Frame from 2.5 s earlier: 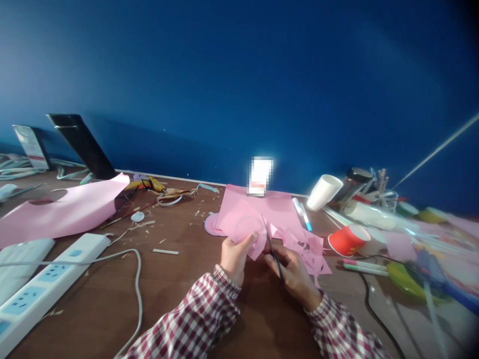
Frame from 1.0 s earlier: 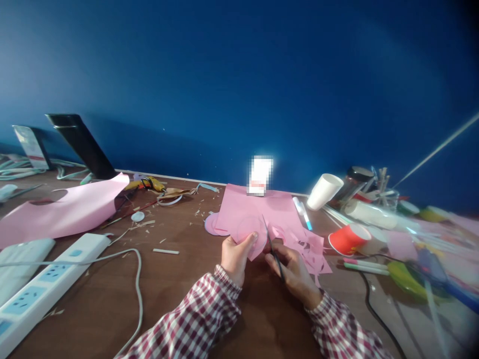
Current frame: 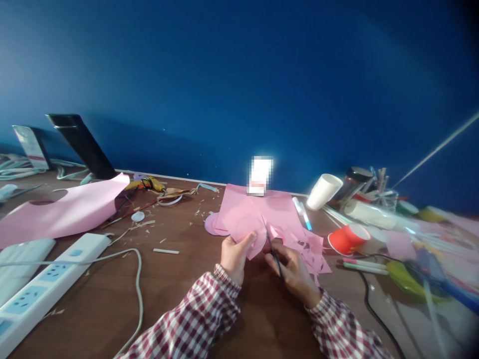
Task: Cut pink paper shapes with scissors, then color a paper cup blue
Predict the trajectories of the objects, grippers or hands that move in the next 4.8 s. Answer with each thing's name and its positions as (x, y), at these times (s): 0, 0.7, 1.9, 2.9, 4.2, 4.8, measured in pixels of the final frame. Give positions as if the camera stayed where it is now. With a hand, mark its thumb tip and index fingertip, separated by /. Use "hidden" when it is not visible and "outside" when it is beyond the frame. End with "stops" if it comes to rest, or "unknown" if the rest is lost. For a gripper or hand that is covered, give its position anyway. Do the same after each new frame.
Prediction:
small pink paper piece: (245, 223) (245, 222) (254, 223) (256, 221) (257, 224) (260, 229)
black-handled scissors: (271, 248) (271, 248) (278, 255) (270, 268) stops
stack of white cups in plastic sleeve: (371, 213) (371, 213) (371, 213) hidden (326, 158) (317, 162)
left hand: (257, 232)/(254, 232) (257, 230)/(253, 230) (263, 236)/(269, 234) (260, 234)/(259, 237) (260, 236)/(265, 235) (263, 241)/(270, 239)

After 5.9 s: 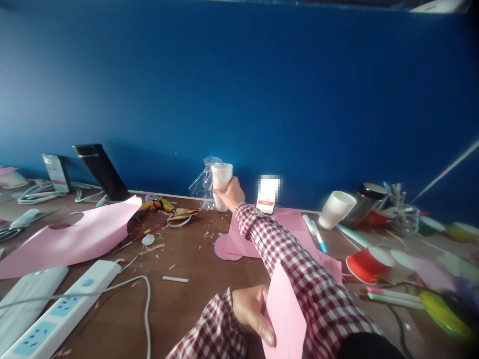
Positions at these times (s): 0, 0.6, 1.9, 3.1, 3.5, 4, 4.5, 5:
small pink paper piece: (286, 314) (291, 319) (294, 316) (272, 305) (265, 265) (257, 242) (267, 251) (255, 239)
black-handled scissors: (289, 311) (289, 311) (289, 311) (289, 311) (289, 311) (280, 290) (287, 309) (297, 277)
stack of white cups in plastic sleeve: (222, 184) (223, 187) (217, 188) (196, 199) stops
left hand: (262, 353)/(290, 336) (272, 351)/(292, 333) (274, 354)/(299, 332) (260, 327)/(268, 322) (266, 277)/(271, 282) (262, 255)/(263, 254) (271, 262)/(274, 259) (261, 250)/(259, 248)
right hand: (214, 191)/(228, 180) (215, 193)/(229, 182) (211, 205)/(224, 185) (223, 205)/(220, 196) (296, 222)/(291, 221) (279, 277)/(271, 281) (274, 310)/(272, 277) (291, 289)/(288, 266)

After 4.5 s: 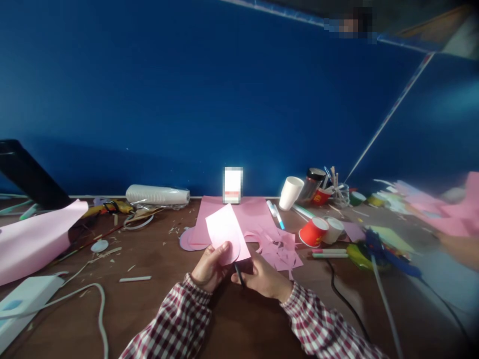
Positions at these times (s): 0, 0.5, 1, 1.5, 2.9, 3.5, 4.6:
small pink paper piece: (228, 233) (218, 225) (206, 223) (209, 228) (220, 236) stops
black-handled scissors: (239, 275) (250, 249) (240, 262) (242, 264) (246, 254) stops
left hand: (230, 243)/(234, 240) (223, 234)/(222, 233) (216, 231)/(215, 232) (223, 236)/(221, 235) (232, 241)/(232, 240) stops
right hand: (232, 281)/(231, 255) (247, 261)/(246, 244) (237, 274)/(236, 266) (238, 274)/(237, 264) (243, 263)/(240, 260) stops

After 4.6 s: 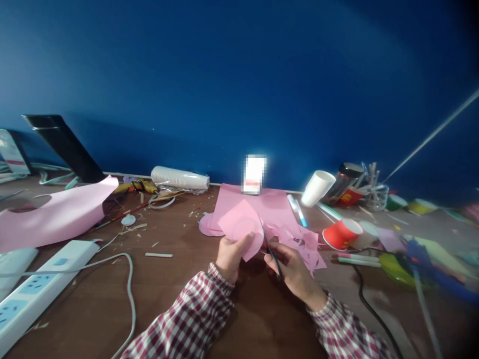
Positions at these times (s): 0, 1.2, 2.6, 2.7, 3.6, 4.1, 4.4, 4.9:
black-handled scissors: (270, 248) (272, 250) (273, 251) (273, 251) (267, 247) (261, 253) stops
left hand: (254, 233)/(252, 231) (254, 233)/(252, 230) (254, 233)/(252, 228) (253, 233)/(252, 229) (262, 237)/(264, 241) (252, 234)/(252, 238) stops
right hand: (264, 256)/(262, 255) (267, 255)/(263, 254) (268, 258)/(269, 261) (268, 258)/(268, 261) (260, 251)/(259, 249) (254, 258)/(252, 249) stops

